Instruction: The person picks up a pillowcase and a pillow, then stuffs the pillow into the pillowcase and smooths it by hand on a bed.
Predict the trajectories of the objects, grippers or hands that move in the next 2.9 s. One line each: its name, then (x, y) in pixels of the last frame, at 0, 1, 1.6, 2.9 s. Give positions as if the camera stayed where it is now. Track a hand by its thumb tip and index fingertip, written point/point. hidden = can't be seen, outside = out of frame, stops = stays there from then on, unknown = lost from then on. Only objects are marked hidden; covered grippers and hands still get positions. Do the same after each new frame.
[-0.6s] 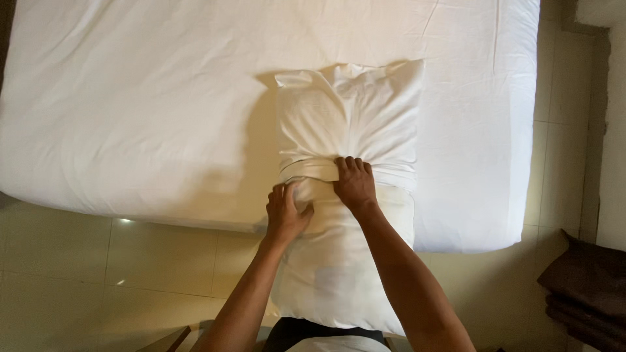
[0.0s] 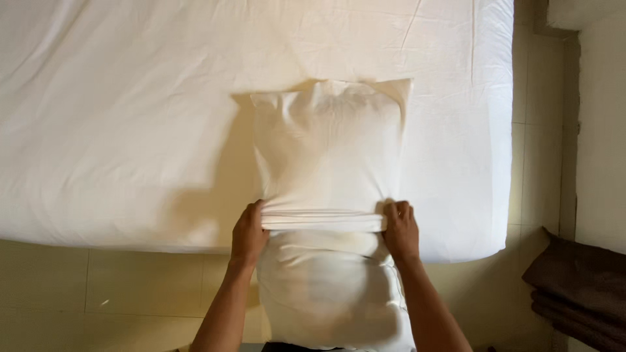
off-white pillow: (331, 264) (334, 271) (332, 274) (317, 251)
left hand: (266, 228)/(263, 203) (320, 235)/(311, 220) (313, 226)/(322, 201) (277, 257)/(281, 259)
right hand: (389, 224)/(388, 215) (350, 206)/(338, 192) (362, 225)/(359, 205) (370, 247)/(364, 240)

